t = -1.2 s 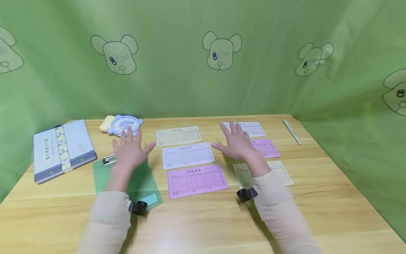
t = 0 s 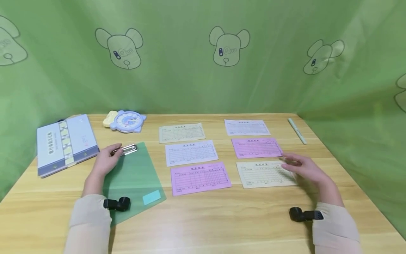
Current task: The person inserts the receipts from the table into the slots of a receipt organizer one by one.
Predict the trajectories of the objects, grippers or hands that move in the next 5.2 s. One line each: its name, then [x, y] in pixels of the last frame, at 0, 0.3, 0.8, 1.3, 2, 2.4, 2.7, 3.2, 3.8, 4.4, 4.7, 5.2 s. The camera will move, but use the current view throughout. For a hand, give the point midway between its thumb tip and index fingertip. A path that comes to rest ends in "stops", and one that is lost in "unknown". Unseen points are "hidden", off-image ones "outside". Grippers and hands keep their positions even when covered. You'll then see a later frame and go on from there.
pale yellow receipt: [265, 174] [265, 174] [266, 173] [273, 171] [239, 144] [205, 144] [176, 148] [154, 158] [136, 166] [128, 166] [126, 166] [122, 166]
right hand: [291, 159] [291, 166] [292, 166] [299, 165] [270, 142] [237, 138] [211, 144] [190, 150] [172, 156] [163, 158] [160, 158] [158, 159]

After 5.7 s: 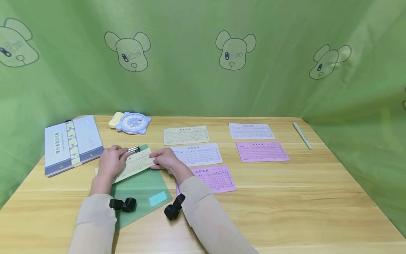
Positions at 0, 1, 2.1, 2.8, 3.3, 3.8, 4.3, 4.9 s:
pink receipt: [211, 179] [211, 179] [211, 179] [211, 179] [211, 179] [206, 182] [207, 180] [210, 188]
right hand: [162, 159] [160, 157] [177, 152] [219, 153] [235, 163] [235, 172] [234, 174] [234, 168]

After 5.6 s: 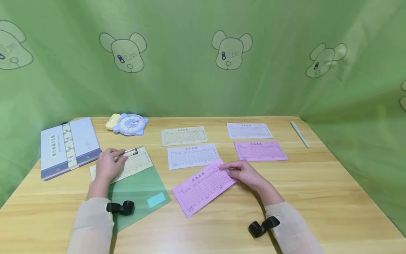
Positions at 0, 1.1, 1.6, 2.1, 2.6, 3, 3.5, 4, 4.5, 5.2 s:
pink receipt: [204, 187] [162, 166] [146, 170] [132, 171] [125, 169] [123, 169] [121, 167] stops
right hand: [233, 170] [194, 157] [179, 159] [165, 162] [159, 162] [159, 161] [158, 159] [157, 157] [157, 156] [164, 158]

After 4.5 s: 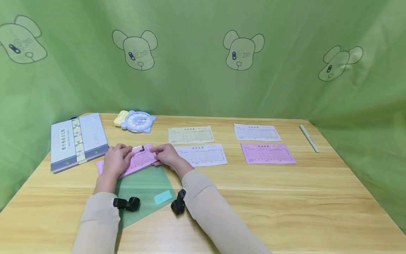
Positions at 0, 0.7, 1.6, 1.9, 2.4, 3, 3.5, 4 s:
white receipt: [201, 155] [201, 155] [201, 155] [201, 155] [199, 156] [198, 155] [194, 156] [192, 151]
right hand: [164, 155] [171, 157] [220, 143] [227, 148] [227, 150] [226, 151] stops

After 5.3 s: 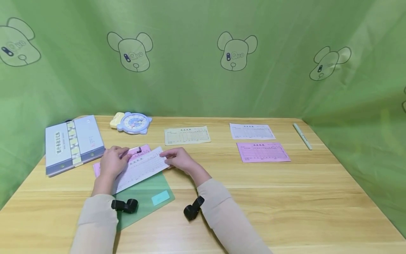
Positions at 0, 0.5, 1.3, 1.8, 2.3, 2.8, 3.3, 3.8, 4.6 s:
white receipt: [140, 170] [130, 168] [125, 164] stops
right hand: [173, 159] [164, 159] [161, 157] [161, 155] [161, 155] [172, 154] [204, 143] [244, 140] [287, 141]

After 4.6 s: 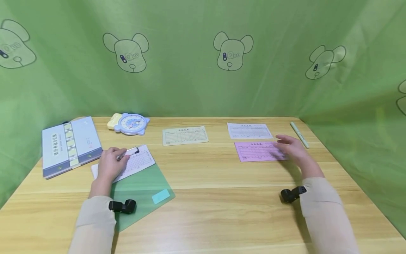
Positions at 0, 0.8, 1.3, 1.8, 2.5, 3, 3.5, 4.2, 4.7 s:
pink receipt: [260, 151] [260, 151] [261, 150] [262, 152] [249, 147] [206, 145] [174, 155] [148, 168] [134, 170]
right hand: [284, 140] [284, 146] [284, 148] [287, 147] [276, 145] [237, 142] [206, 148] [180, 156] [166, 160]

